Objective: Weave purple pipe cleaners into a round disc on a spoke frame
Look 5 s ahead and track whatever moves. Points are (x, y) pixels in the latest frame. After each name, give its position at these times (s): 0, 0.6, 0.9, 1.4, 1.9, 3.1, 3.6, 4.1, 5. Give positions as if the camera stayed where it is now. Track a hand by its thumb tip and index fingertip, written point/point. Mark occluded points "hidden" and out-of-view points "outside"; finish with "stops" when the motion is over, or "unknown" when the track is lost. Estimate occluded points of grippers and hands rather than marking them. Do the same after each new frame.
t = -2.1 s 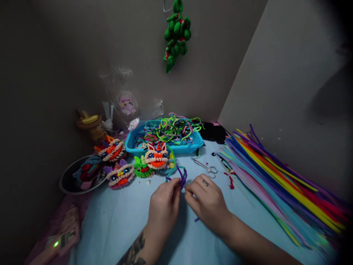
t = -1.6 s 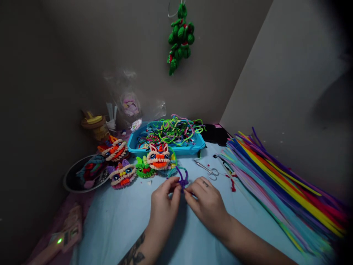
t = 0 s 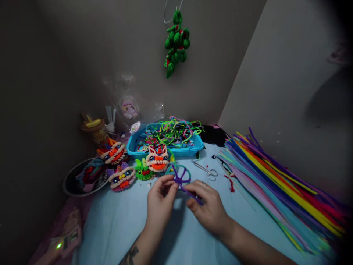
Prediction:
teal ring spoke frame with purple pipe cleaner weave: (179, 178) (183, 179) (182, 179) (182, 180) (181, 181) (180, 182) (180, 183) (180, 186) (173, 182)
left hand: (177, 184)/(173, 178) (180, 186)/(176, 182) (179, 186)/(176, 182) (181, 187)/(175, 183) (181, 188)/(173, 185) (179, 184)/(170, 182) (182, 185)/(171, 181) (182, 188)/(171, 182) (173, 183)/(163, 177)
right hand: (187, 194)/(182, 193) (183, 187)/(182, 188) (183, 186)/(181, 187) (183, 188)/(180, 187) (184, 189)/(181, 190) (190, 185)/(187, 188) (190, 185)/(187, 189) (190, 186)/(185, 188) (197, 183)/(196, 185)

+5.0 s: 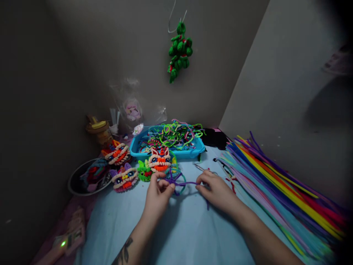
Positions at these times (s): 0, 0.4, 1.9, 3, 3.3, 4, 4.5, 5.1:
teal ring spoke frame with purple pipe cleaner weave: (175, 183) (178, 184) (179, 181) (182, 181) (179, 181) (185, 185) (186, 186) (179, 180)
left hand: (175, 184)/(166, 178) (180, 187)/(174, 184) (176, 183)/(170, 178) (181, 184)/(173, 181) (181, 185)/(172, 181) (188, 190)/(181, 186) (187, 192)/(181, 187) (178, 183)/(171, 179)
right hand: (199, 185)/(198, 187) (201, 183)/(200, 187) (200, 182)/(199, 173) (182, 206)/(174, 206) (188, 206)/(185, 203) (192, 185)/(191, 186) (192, 190)/(188, 191) (195, 200)/(188, 193)

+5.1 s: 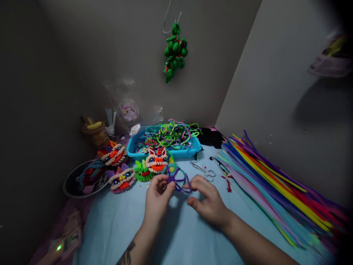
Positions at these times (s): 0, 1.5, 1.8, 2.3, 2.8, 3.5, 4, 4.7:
teal ring spoke frame with purple pipe cleaner weave: (176, 180) (182, 183) (183, 185) (184, 186) (183, 185) (186, 181) (181, 182) (180, 182)
left hand: (175, 182)/(169, 179) (182, 188)/(177, 182) (182, 189)/(178, 184) (181, 191)/(180, 187) (181, 190)/(180, 186) (179, 187)/(176, 182) (181, 184)/(172, 183) (178, 183)/(168, 182)
right hand: (191, 198)/(185, 191) (187, 188)/(185, 188) (187, 189)/(186, 191) (186, 189)/(188, 193) (187, 187)/(189, 186) (190, 178)/(192, 187) (188, 185)/(189, 185) (194, 185)/(192, 188)

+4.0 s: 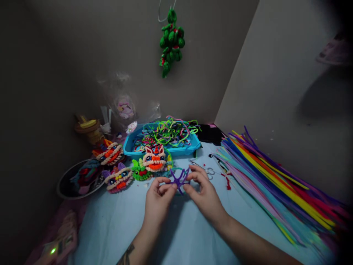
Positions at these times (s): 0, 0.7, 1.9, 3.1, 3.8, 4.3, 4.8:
teal ring spoke frame with purple pipe cleaner weave: (179, 182) (177, 181) (174, 181) (180, 182) (173, 178) (165, 172) (173, 177)
left hand: (178, 184)/(169, 182) (175, 182)/(165, 182) (173, 183)/(162, 178) (181, 189)/(170, 177) (178, 189)/(172, 176) (171, 181)/(165, 174) (176, 184)/(168, 179)
right hand: (185, 184)/(186, 184) (191, 185)/(190, 188) (196, 173)/(192, 173) (184, 184)/(183, 180) (179, 197)/(175, 197) (179, 218)/(176, 227) (186, 206)/(183, 196)

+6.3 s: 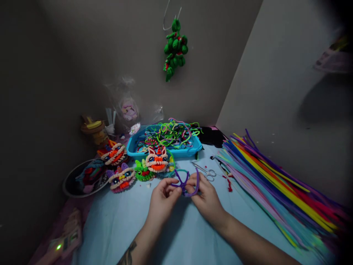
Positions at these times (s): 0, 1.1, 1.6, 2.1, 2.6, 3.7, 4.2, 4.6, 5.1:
left hand: (184, 188)/(178, 183) (182, 189)/(178, 185) (179, 185)/(174, 180) (181, 189)/(179, 184) (180, 188)/(178, 184) (183, 189)/(176, 177) (181, 186)/(173, 176) (179, 183)/(172, 174) (178, 184)/(172, 174)
right hand: (188, 186)/(186, 188) (189, 194)/(186, 199) (188, 187)/(186, 185) (188, 187)/(187, 190) (188, 186)/(189, 186) (187, 180)/(189, 188) (188, 180)/(188, 184) (193, 179)/(188, 176) (203, 176)/(198, 176)

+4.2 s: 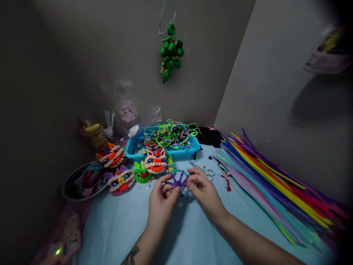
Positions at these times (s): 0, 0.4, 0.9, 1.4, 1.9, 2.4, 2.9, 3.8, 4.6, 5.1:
right hand: (186, 181)/(187, 184) (192, 179)/(187, 177) (201, 176)/(196, 176) (193, 178)/(193, 182) (186, 195)/(186, 190) (192, 188)/(196, 179) (187, 200)/(181, 201) (188, 185)/(188, 189) (188, 188)/(187, 190) (183, 195)/(182, 197)

